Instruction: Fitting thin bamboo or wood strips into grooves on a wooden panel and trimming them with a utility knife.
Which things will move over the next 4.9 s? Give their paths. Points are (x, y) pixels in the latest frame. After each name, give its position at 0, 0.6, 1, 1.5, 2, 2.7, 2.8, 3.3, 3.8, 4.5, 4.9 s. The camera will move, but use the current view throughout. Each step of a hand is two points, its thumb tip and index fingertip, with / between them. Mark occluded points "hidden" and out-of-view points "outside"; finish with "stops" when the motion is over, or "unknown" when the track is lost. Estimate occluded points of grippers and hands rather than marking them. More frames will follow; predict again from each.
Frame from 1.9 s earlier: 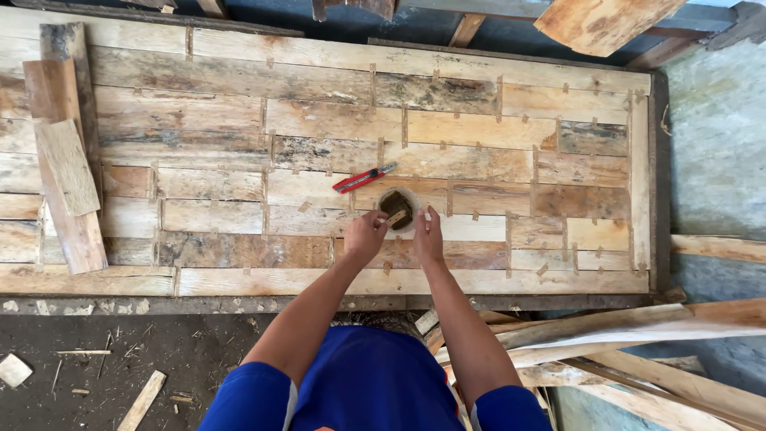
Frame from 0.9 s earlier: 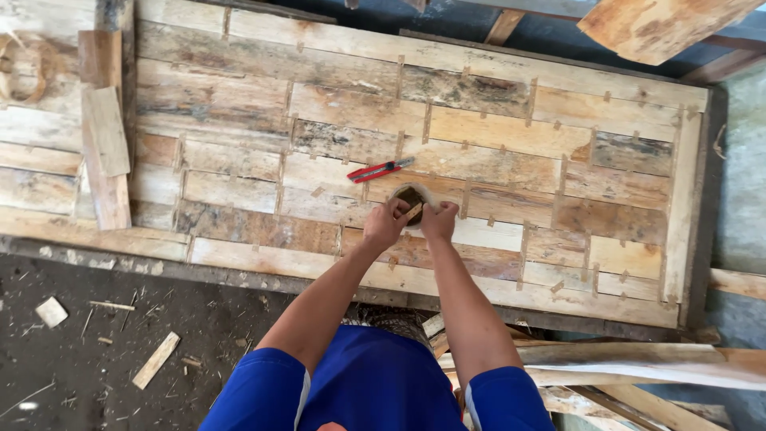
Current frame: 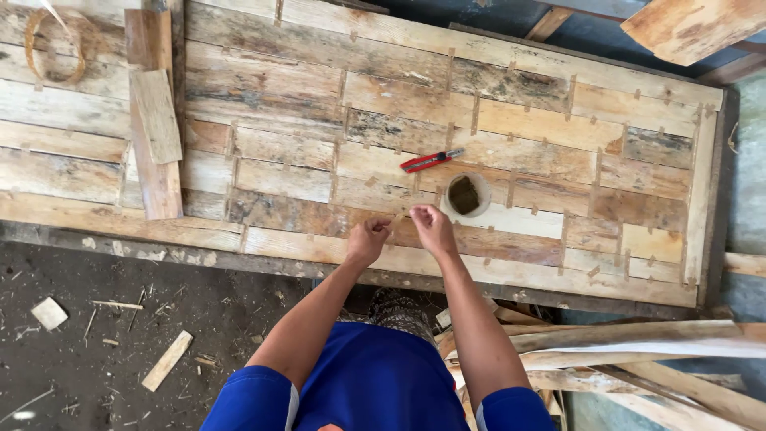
short strip of brown paper tape: (401, 217) (374, 231) (371, 229) (371, 222) (369, 221) (414, 226) stops
left hand: (387, 229)/(386, 223) (365, 239)/(365, 232) (365, 235)/(363, 230) (366, 229)/(364, 224) (364, 229)/(360, 226) (410, 238)/(409, 239) (411, 237)/(410, 240) stops
right hand: (412, 211)/(413, 210) (382, 222)/(384, 221) (379, 221)/(381, 219) (376, 209)/(381, 209) (372, 209)/(379, 207) (421, 217)/(426, 216) (420, 216)/(425, 215) (419, 215)/(425, 214) (419, 214)/(425, 213) (418, 219)/(433, 210) (415, 222)/(432, 210)

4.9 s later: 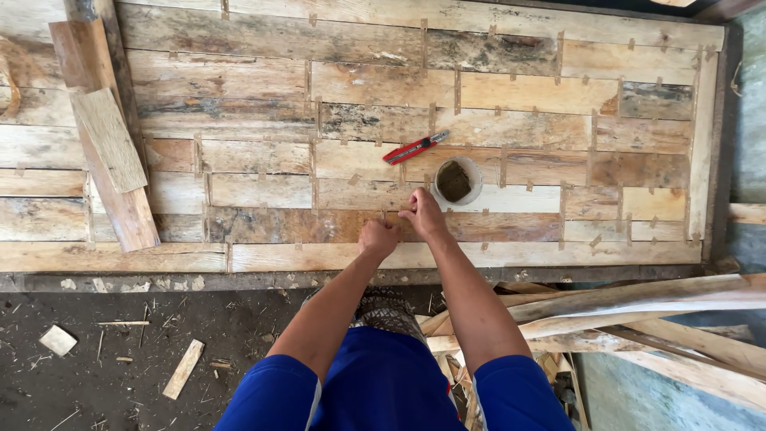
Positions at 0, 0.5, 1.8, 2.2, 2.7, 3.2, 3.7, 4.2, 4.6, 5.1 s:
left hand: (398, 228)/(394, 232) (397, 227)/(393, 230) (406, 230)/(401, 230) (408, 234)/(407, 237) (373, 212)/(370, 208) (373, 215)/(368, 194) (369, 208)/(367, 200) (370, 212)/(368, 194) stops
right hand: (397, 215)/(413, 201) (397, 218)/(414, 202) (398, 215)/(417, 201) (398, 217)/(417, 201) (406, 204)/(419, 199) (389, 180)/(390, 168) (390, 179)/(389, 167) (406, 176)/(407, 168) (414, 205)/(427, 210) (411, 207)/(427, 211)

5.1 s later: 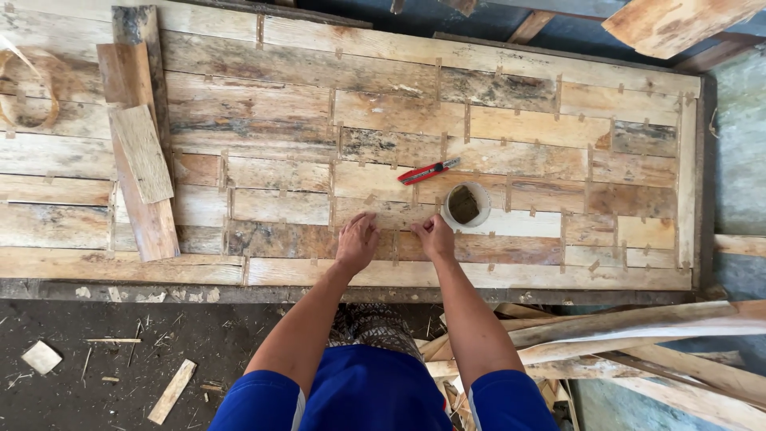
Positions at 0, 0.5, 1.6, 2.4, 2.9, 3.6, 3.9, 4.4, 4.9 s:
clear plastic cup with brown sponge: (466, 205) (466, 205) (466, 205) (466, 205) (466, 205) (459, 201) (449, 204) (382, 205) (382, 203)
short strip of brown paper tape: hidden hidden hidden hidden hidden hidden (368, 222) (343, 217) (343, 208)
left hand: (377, 232)/(374, 216) (376, 230)/(373, 215) (382, 237)/(379, 235) (380, 240)/(378, 235) (382, 240)/(376, 236) (381, 238)/(377, 236) (370, 227)/(370, 225) (348, 220)/(343, 218) (345, 212)/(343, 215)
right hand: (411, 225)/(426, 228) (411, 231)/(425, 229) (398, 229)/(414, 228) (413, 224)/(428, 229) (412, 228)/(430, 230) (468, 212)/(460, 214) (460, 214)/(455, 211) (399, 213)/(395, 208) (398, 211)/(411, 201)

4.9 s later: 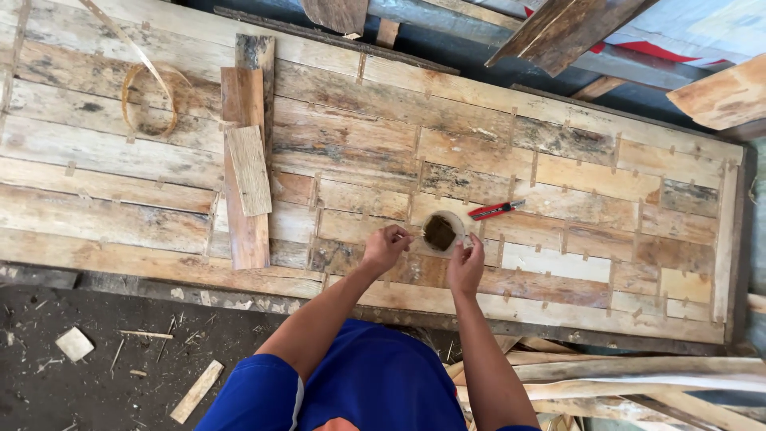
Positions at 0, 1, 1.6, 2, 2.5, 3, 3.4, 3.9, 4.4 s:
short strip of brown paper tape: (409, 235) (442, 240) (444, 241) hidden hidden hidden (433, 244) (432, 222) (413, 223)
left hand: (411, 239)/(408, 240) (433, 246)/(428, 245) (428, 244)/(429, 242) (433, 246)/(432, 233) (433, 243)/(434, 232) (435, 244)/(432, 228) (429, 246)/(426, 234) (421, 231)/(419, 219) (402, 230)/(401, 221)
right hand: (459, 242)/(471, 234) (444, 240)/(443, 240) (451, 238)/(455, 237) (442, 239)/(459, 235) (437, 239)/(454, 237) (437, 237)/(450, 240) (438, 235)/(450, 239) (460, 229)/(467, 229) (427, 214)/(430, 213)

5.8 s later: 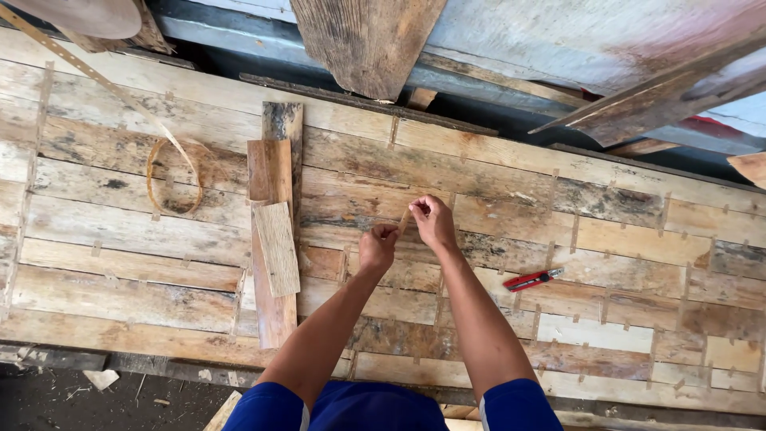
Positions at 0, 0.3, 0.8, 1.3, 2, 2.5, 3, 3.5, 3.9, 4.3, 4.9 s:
short strip of brown paper tape: (403, 221) (402, 214) (405, 215) (404, 213) (394, 203) stops
left hand: (399, 231)/(397, 231) (396, 225)/(392, 222) (400, 224)/(394, 223) (399, 223)/(394, 224) (390, 212)/(383, 214) (390, 212)/(384, 214) (391, 211)/(385, 214) (392, 211)/(385, 213) (390, 211)/(385, 213) (393, 213)/(386, 215) (399, 214)/(395, 215)
right hand: (411, 206)/(414, 206) (410, 199)/(413, 200) (413, 199)/(417, 200) (411, 198)/(415, 199) (395, 186)/(402, 186) (395, 186)/(402, 187) (399, 183)/(407, 182) (394, 187)/(407, 185) (393, 191)/(406, 187) stops

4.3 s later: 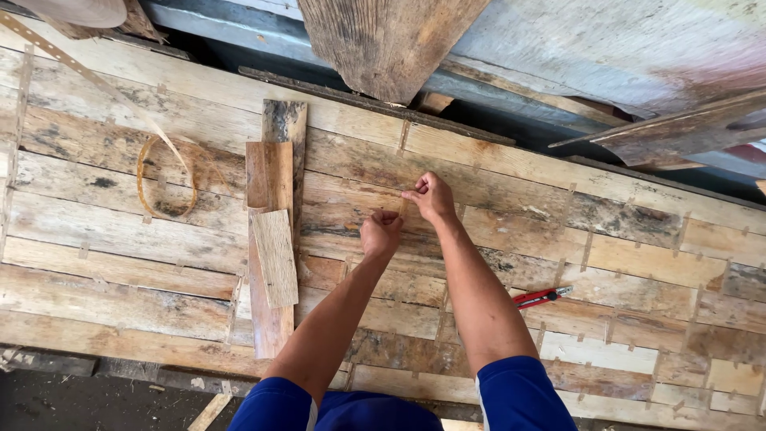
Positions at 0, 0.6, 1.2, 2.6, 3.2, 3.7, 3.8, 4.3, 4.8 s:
short strip of brown paper tape: (402, 206) (404, 208) (399, 220) (382, 203) (379, 201) (374, 205) (368, 206) (241, 223) (250, 220)
left hand: (403, 218)/(395, 218) (408, 219)/(404, 220) (410, 225)/(407, 226) (380, 210)/(376, 212) (377, 209)/(375, 211) (372, 213)/(369, 215) (366, 214)/(362, 215) (241, 237)/(240, 237) (253, 231)/(253, 233)
right hand: (403, 194)/(418, 189) (400, 195)/(419, 190) (401, 195)/(418, 188) (407, 181)/(422, 182) (394, 140)/(406, 125) (393, 142)/(403, 122) (393, 140)/(403, 122) (355, 160)/(366, 139) (275, 240)/(306, 217)

